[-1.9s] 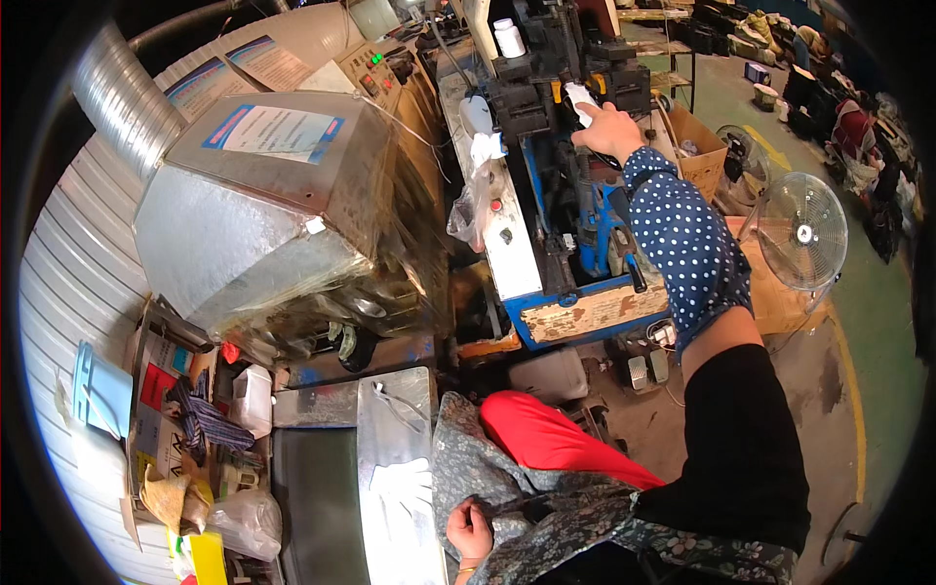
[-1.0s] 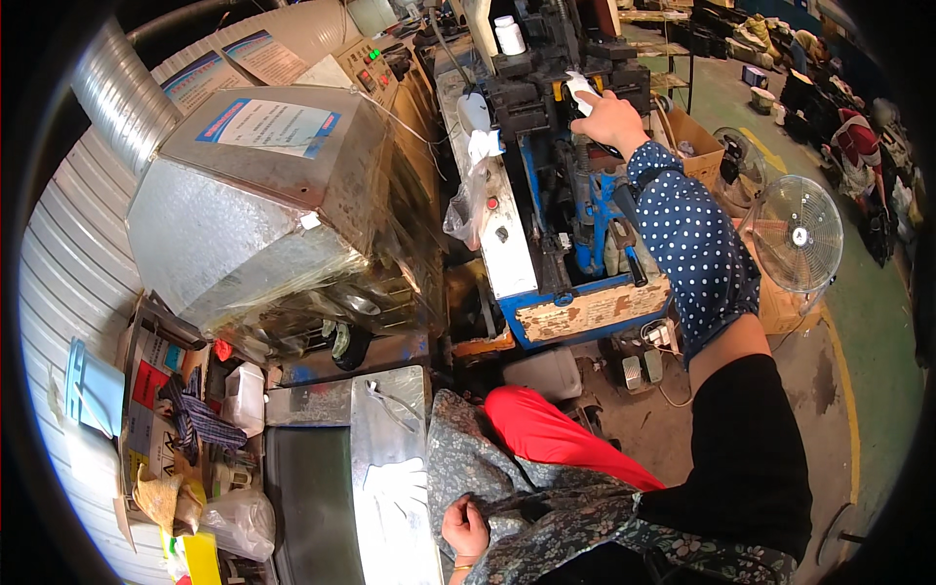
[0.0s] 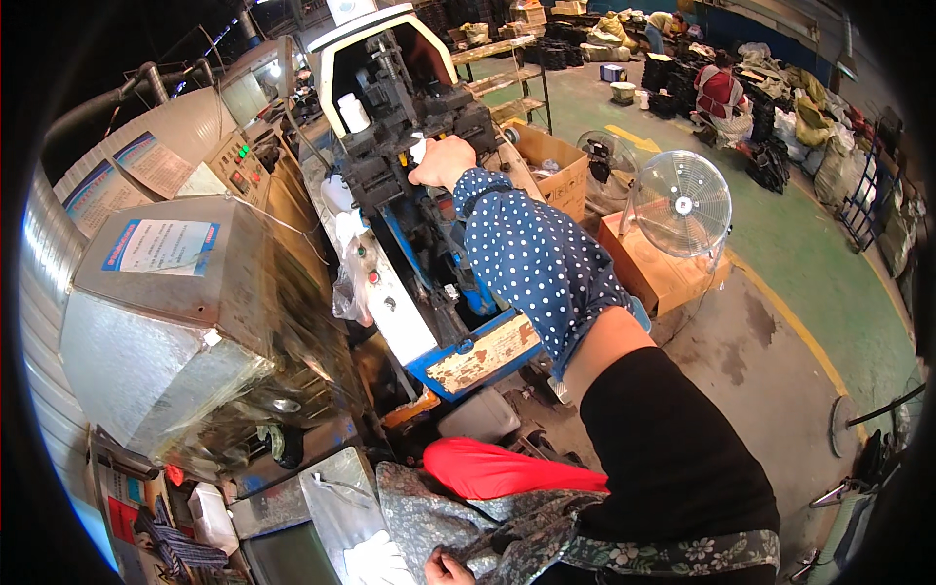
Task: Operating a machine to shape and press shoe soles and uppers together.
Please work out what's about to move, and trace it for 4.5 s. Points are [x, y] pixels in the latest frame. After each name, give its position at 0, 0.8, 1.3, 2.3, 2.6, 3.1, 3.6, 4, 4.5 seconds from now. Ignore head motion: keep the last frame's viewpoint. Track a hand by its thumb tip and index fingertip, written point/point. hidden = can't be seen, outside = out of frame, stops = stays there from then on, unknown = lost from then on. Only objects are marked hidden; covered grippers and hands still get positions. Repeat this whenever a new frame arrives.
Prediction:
black shoe with white insole: [421, 155] [427, 164] [446, 196] [452, 523] [523, 506] [320, 422] [310, 421] stops
left hand: [447, 556]/[441, 553] [441, 558]/[439, 552] [442, 551]/[444, 548] [455, 526]/[396, 514] [491, 550]/[469, 526] outside outside outside [374, 538]/[395, 523]
right hand: [417, 178]/[436, 156] [427, 197]/[447, 165] [460, 259]/[465, 207] [409, 504]/[396, 507] [538, 464]/[524, 467] [330, 448]/[325, 433] [502, 451]/[494, 449] [439, 502]/[432, 500] [407, 556]/[378, 542]

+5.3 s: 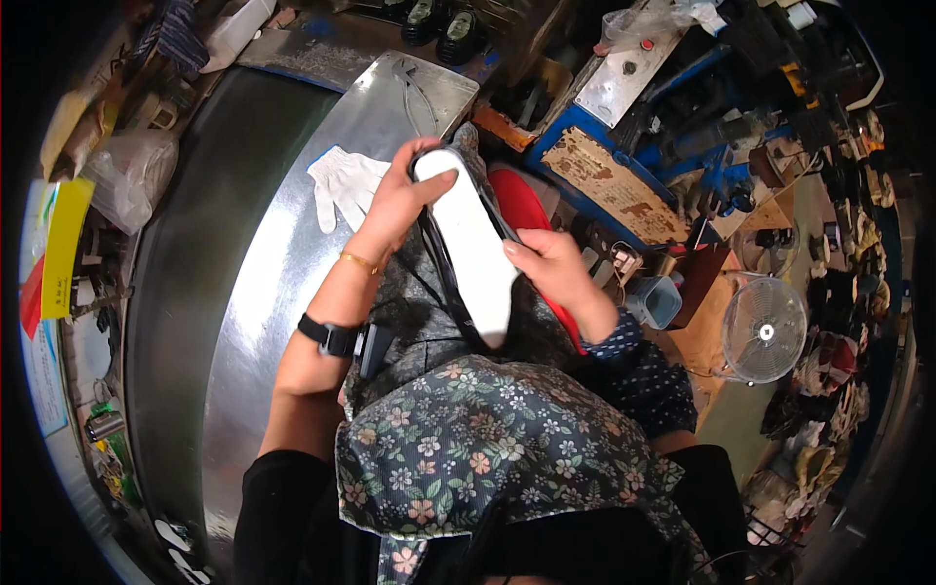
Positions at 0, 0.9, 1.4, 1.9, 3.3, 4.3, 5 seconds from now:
black shoe with white insole: [465, 246] [474, 267] [488, 273] [439, 260] [573, 210] [782, 135] [791, 133]
left hand: [454, 176]/[445, 148] [450, 222]/[439, 178] [403, 244]/[395, 197] [420, 231]/[395, 202] [428, 227]/[428, 195] [438, 297]/[438, 279] [366, 241]/[361, 226]
right hand: [504, 245]/[495, 247] [483, 256]/[490, 237] [469, 246]/[464, 223] [451, 253]/[467, 221] [599, 238]/[576, 191] [778, 143]/[789, 130] [777, 141]/[796, 120]

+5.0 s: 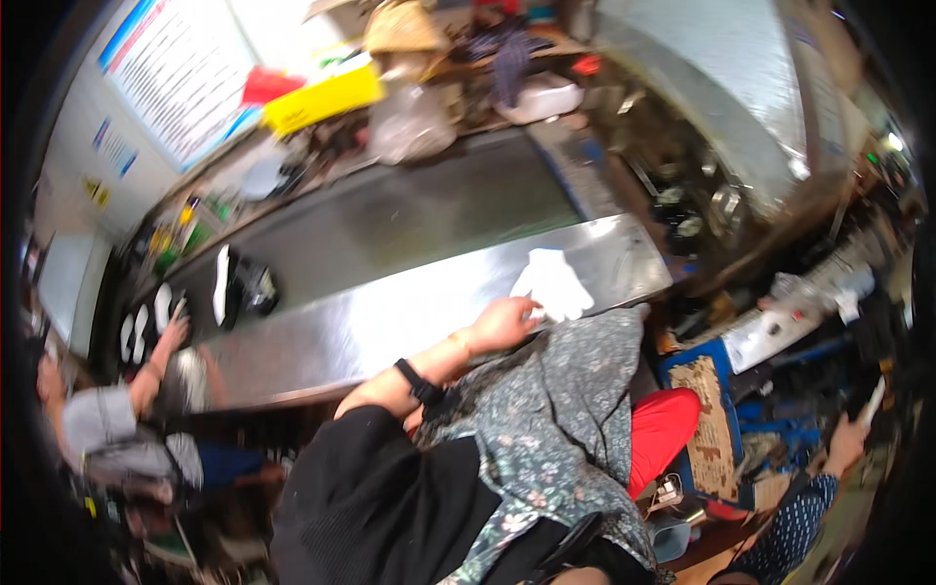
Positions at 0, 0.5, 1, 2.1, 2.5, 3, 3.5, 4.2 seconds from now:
black shoe with white insole: [866, 409] [873, 391] hidden hidden hidden [854, 421] stops
black shoe with white insole: [257, 285] [253, 287] [319, 241] [614, 364] [606, 443] [628, 355] [629, 359] [629, 346]
left hand: [534, 324]/[536, 312] [283, 307]/[265, 312] [291, 251]/[294, 239] [616, 377]/[631, 365] [621, 432]/[636, 424] [630, 352]/[642, 318] [611, 337]/[617, 319] [584, 310]/[567, 309]
right hand: [849, 412]/[872, 394] [830, 389]/[836, 375] [676, 473]/[678, 470] [596, 420]/[620, 384] [602, 483]/[613, 450] [620, 382]/[631, 372] [606, 358]/[601, 367] [579, 351]/[611, 350]

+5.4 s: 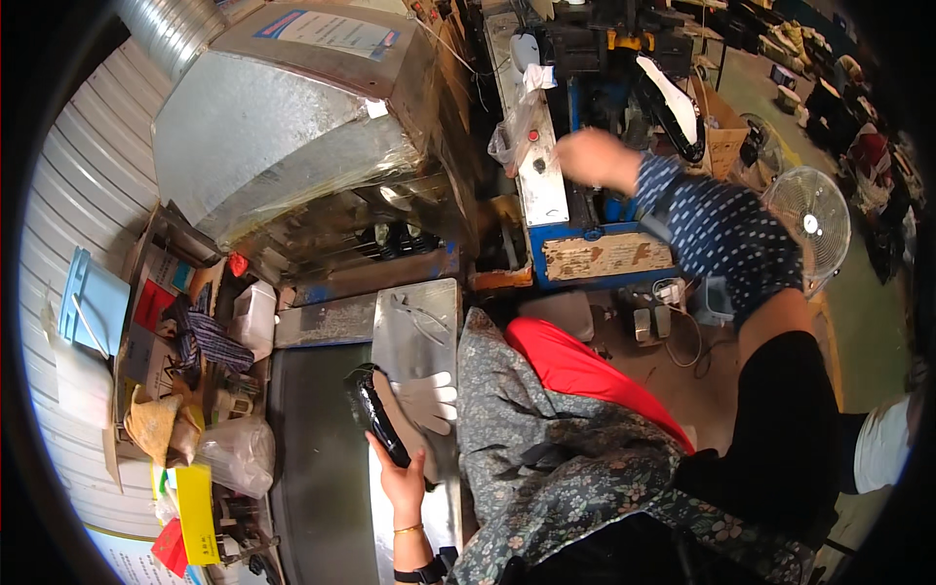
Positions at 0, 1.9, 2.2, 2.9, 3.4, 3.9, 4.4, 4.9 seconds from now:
black shoe with white insole: [668, 107] [390, 296] [358, 268] stops
black shoe with white insole: [383, 415] [288, 378] [312, 392] [661, 69] [659, 77] [654, 75] [651, 86] [654, 62]
left hand: [427, 457]/[381, 434] [407, 432]/[379, 424] [399, 405]/[364, 399] [470, 428]/[468, 416] [505, 418]/[503, 405] [550, 405]/[546, 389] [558, 421]/[555, 402] [388, 473]/[372, 469]
right hand: [557, 167]/[555, 159] [394, 279]/[391, 276] [389, 395]/[383, 376] [673, 108]/[670, 67] [674, 107]/[663, 72] [682, 105]/[664, 72] [640, 129]/[643, 86] [645, 87]/[640, 61]

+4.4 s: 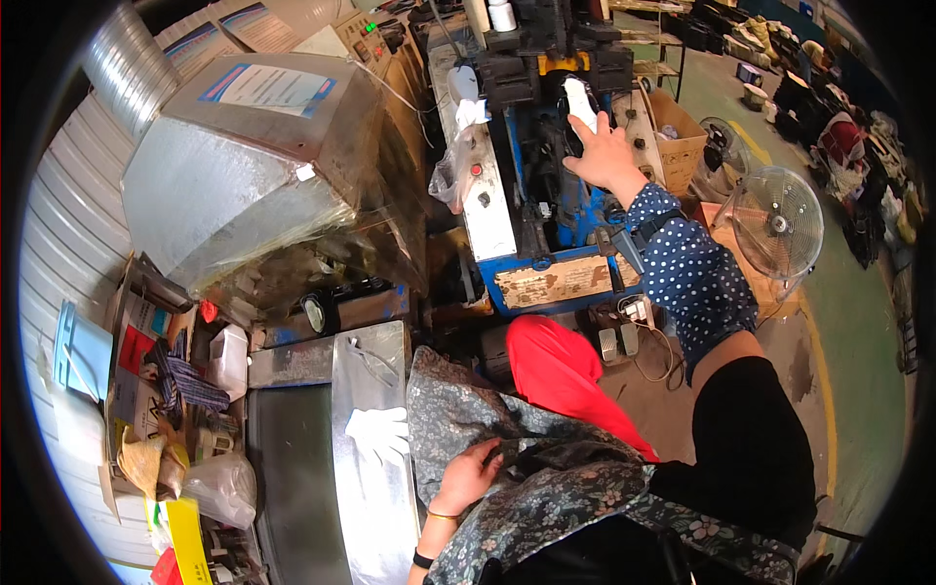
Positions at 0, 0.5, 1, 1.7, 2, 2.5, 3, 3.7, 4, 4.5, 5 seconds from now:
black shoe with white insole: [581, 114] [564, 110] [527, 132] [543, 169] stops
black shoe with white insole: outside outside outside [289, 532] [352, 491] [466, 494] [407, 458] [425, 463] [405, 459] [404, 469] [464, 480]
left hand: [501, 461]/[498, 443] [355, 511]/[340, 507] outside [335, 552]/[321, 538] [433, 503]/[387, 468] [494, 493]/[470, 448] [412, 401]/[392, 384] [424, 426]/[409, 412] [390, 433]/[398, 425] [420, 442]/[407, 434] [508, 466]/[506, 434]
right hand: [568, 163]/[569, 117] [580, 113]/[575, 85] [566, 145]/[550, 135] [445, 396]/[429, 384] [395, 412]/[377, 383] [514, 523]/[479, 476] [460, 422]/[456, 424] [446, 436]/[462, 426] [446, 453]/[446, 429] [445, 452]/[435, 424] [504, 440]/[497, 428]

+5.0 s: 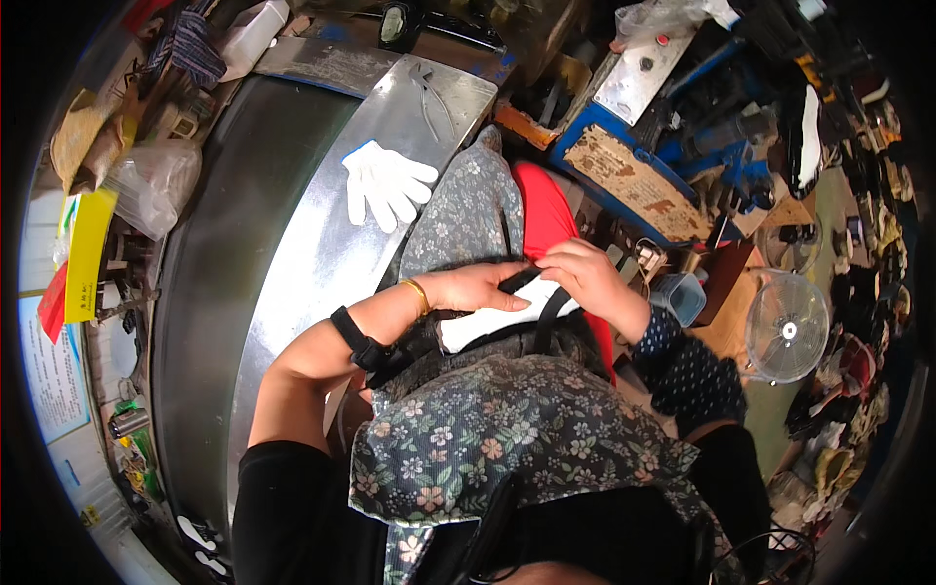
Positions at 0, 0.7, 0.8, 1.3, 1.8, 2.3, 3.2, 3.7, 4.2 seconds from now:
black shoe with white insole: [505, 309] [503, 298] [507, 298] [519, 304] [517, 300] [523, 293] [508, 303] [506, 284] [473, 258]
metal pliers: [431, 101] [423, 127] [502, 159] [576, 278] [581, 290] [567, 290] [489, 191] [350, 169] [350, 169]
left hand: [528, 315]/[535, 278] [516, 298]/[518, 260] [517, 299]/[520, 262] [527, 308]/[530, 257] [523, 301]/[526, 257] [539, 282]/[541, 250] [514, 287]/[513, 259] [448, 350]/[447, 287] [444, 134]/[488, 162]
right hand: [541, 285]/[543, 268] [456, 148]/[458, 151] [519, 196]/[523, 202] [589, 304]/[590, 293] [586, 318]/[596, 310] [575, 305]/[587, 296] [511, 216]/[516, 204] [475, 207]/[490, 216] [510, 130]/[480, 150]

